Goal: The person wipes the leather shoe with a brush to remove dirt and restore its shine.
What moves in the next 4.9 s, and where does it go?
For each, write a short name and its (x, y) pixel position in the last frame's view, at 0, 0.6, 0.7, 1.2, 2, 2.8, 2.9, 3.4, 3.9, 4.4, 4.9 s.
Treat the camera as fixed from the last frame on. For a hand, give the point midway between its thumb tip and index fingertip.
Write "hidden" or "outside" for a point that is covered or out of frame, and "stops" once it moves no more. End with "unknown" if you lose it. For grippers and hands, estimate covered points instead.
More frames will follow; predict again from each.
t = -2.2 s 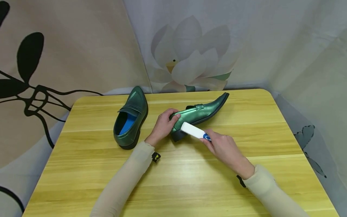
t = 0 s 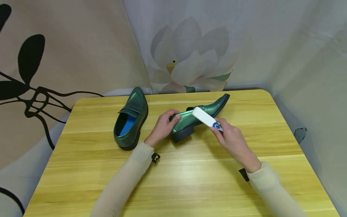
white and blue shoe brush: (208, 119) (211, 115) (212, 114) (212, 115) (216, 119) (222, 114) (218, 117) (234, 101) (229, 104) (222, 110) (220, 115)
right hand: (210, 125) (211, 121) (212, 121) (213, 121) (217, 125) (224, 119) (221, 122) (235, 106) (231, 109) (224, 116) (223, 120)

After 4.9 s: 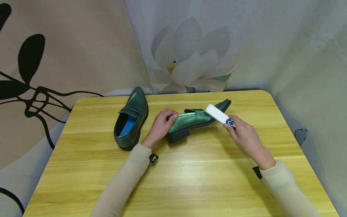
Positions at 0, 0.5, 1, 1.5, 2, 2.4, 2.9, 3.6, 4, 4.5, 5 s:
white and blue shoe brush: (221, 116) (225, 116) (216, 124) (234, 112) (232, 112) (239, 105) (234, 107) (219, 116) (235, 108) (236, 112) (216, 121)
left hand: (175, 115) (174, 115) (175, 115) (175, 115) (175, 116) (176, 117) (176, 117) (178, 117) (181, 122) (182, 127) (181, 119)
right hand: (223, 121) (227, 121) (219, 127) (236, 118) (235, 117) (241, 110) (237, 113) (223, 121) (237, 113) (237, 117) (219, 126)

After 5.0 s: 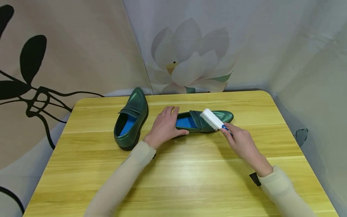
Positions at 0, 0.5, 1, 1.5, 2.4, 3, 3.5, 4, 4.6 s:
white and blue shoe brush: (216, 121) (209, 124) (198, 110) (207, 121) (198, 109) (207, 125) (199, 115) (203, 108) (214, 125)
right hand: (219, 127) (211, 131) (200, 114) (210, 127) (200, 114) (209, 130) (201, 119) (204, 113) (216, 131)

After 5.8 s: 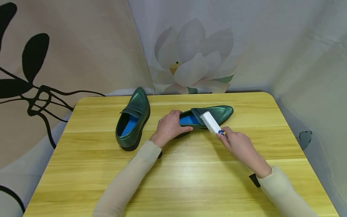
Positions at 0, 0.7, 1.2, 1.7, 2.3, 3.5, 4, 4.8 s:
white and blue shoe brush: (214, 124) (205, 110) (209, 116) (213, 122) (208, 116) (221, 116) (218, 113) (226, 111)
right hand: (216, 133) (207, 116) (211, 122) (215, 129) (211, 122) (223, 122) (220, 119) (228, 118)

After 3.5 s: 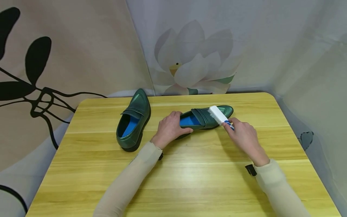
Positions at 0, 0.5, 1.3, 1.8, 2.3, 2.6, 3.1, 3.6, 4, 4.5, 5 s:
green leather loafer: (200, 119) (200, 119) (199, 119) (200, 119) (200, 119) (200, 119) (199, 119) (200, 119) (200, 119) (201, 116) (201, 111)
white and blue shoe brush: (221, 116) (218, 114) (227, 112) (225, 114) (224, 114) (219, 116) (233, 110) (217, 118) (232, 114) (234, 109) (241, 106)
left hand: (183, 122) (183, 122) (184, 122) (183, 122) (183, 122) (183, 122) (183, 122) (183, 123) (183, 125) (181, 119) (183, 114)
right hand: (223, 122) (221, 120) (228, 119) (227, 120) (226, 120) (222, 122) (234, 117) (220, 125) (233, 119) (235, 117) (241, 113)

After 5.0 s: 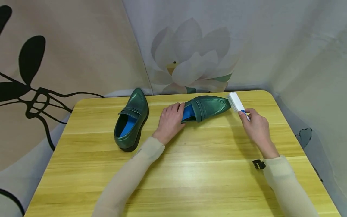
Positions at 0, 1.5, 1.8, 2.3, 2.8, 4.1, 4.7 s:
green leather loafer: (200, 110) hidden (199, 111) (199, 111) (199, 111) (200, 117) (203, 118)
white and blue shoe brush: (239, 105) (218, 105) (217, 105) (231, 106) (221, 107) (241, 112) (239, 112)
right hand: (239, 112) (219, 111) (219, 112) (232, 113) (223, 113) (241, 120) (240, 118)

